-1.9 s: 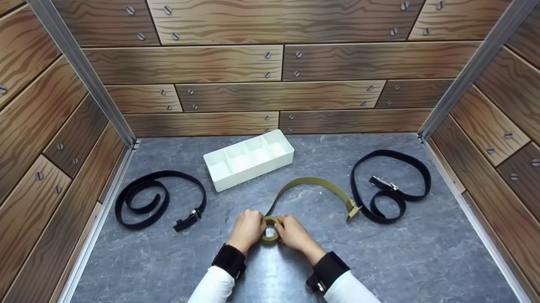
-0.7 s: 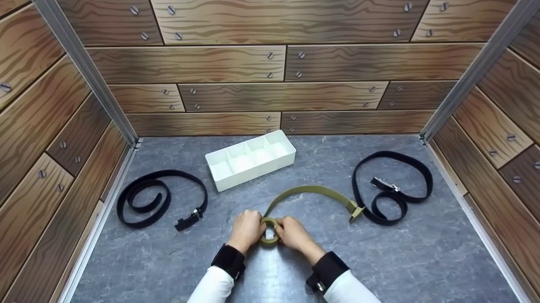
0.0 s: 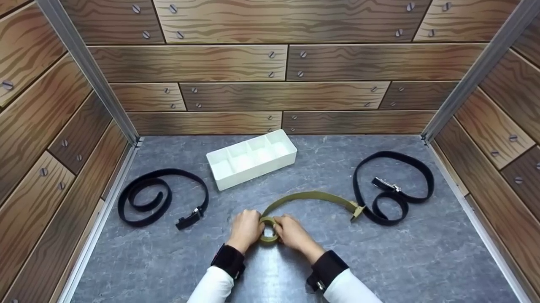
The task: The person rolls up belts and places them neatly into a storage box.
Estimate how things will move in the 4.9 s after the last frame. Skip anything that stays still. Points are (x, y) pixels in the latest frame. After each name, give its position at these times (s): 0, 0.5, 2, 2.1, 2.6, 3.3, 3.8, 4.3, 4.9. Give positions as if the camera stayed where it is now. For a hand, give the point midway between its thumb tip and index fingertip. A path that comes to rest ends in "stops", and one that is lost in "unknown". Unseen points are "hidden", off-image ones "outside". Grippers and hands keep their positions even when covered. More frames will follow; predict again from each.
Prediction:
right hand: (280, 225) (282, 231) (282, 224) (281, 223) (282, 227) (291, 211) (285, 217) (288, 227) (286, 229)

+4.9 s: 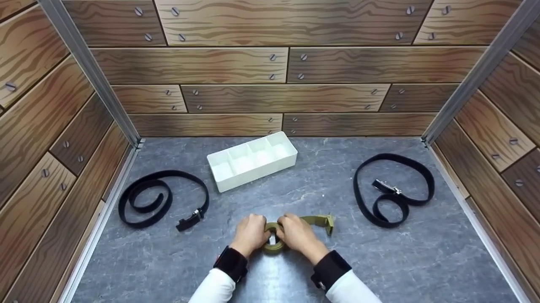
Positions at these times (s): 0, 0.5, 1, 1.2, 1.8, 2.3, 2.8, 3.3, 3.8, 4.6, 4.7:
olive green belt: (273, 235) (276, 235) (277, 235) (277, 236) (279, 235) (277, 234) (277, 232) (275, 225) (278, 217) (280, 229) (278, 231)
left hand: (274, 233) (277, 232) (277, 231) (279, 232) (279, 231) (274, 231) (273, 230) (272, 221) (275, 214) (284, 223) (283, 224)
right hand: (287, 231) (287, 229) (289, 228) (286, 229) (288, 228) (302, 232) (298, 232) (293, 227) (291, 214) (291, 223) (290, 224)

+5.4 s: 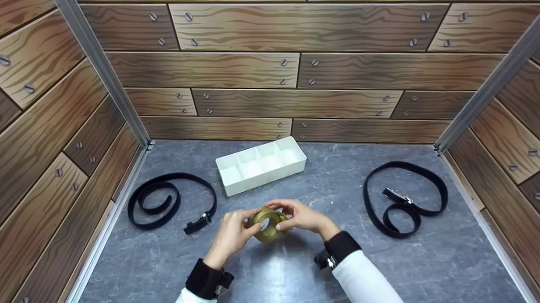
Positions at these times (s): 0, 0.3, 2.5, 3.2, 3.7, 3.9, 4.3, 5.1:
olive green belt: (267, 225) (253, 215) (241, 170) (242, 170) (241, 170) (242, 171) (236, 174) (236, 174)
white divided storage box: (261, 166) (261, 166) (271, 176) stops
left hand: (270, 219) (256, 213) (247, 178) (247, 177) (246, 177) (246, 178) (257, 197) (268, 239)
right hand: (280, 218) (283, 192) (294, 201) (295, 202) (294, 201) (294, 201) (295, 206) (369, 206)

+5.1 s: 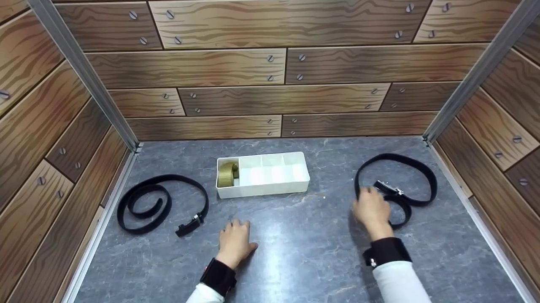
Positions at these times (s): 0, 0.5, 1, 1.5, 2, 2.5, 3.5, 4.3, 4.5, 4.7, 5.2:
black belt with silver buckle: (395, 190) (391, 191) (341, 174) (323, 181) (321, 183) (319, 184) (317, 186) (319, 191) (320, 192) (323, 189) (325, 190)
left hand: (262, 237) (260, 237) (262, 236) (279, 221) (293, 232) (291, 230) (268, 227) (260, 228) (258, 229) stops
right hand: (360, 199) (355, 212) (311, 224) (290, 236) (316, 218) (310, 222) (285, 210) (302, 205) (307, 203) (311, 202) (314, 201)

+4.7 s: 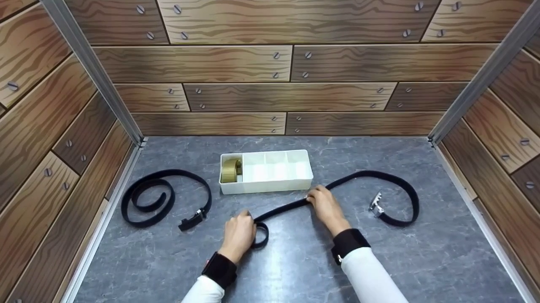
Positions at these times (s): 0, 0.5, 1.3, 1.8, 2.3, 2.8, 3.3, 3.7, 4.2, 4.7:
left hand: (259, 225) (258, 224) (258, 225) (258, 224) (258, 225) (263, 228) (267, 226) (268, 226) (270, 225) (273, 223)
right hand: (313, 200) (316, 199) (316, 200) (290, 221) (277, 241) (277, 232) (277, 228) (282, 232) (282, 228) (284, 224)

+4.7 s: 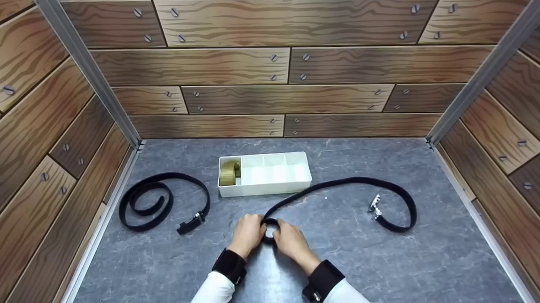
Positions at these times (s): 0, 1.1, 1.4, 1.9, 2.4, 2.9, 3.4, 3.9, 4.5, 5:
right hand: (283, 227) (286, 230) (285, 229) (288, 235) (290, 232) (288, 228) (292, 232) (291, 230) (360, 212) (391, 211)

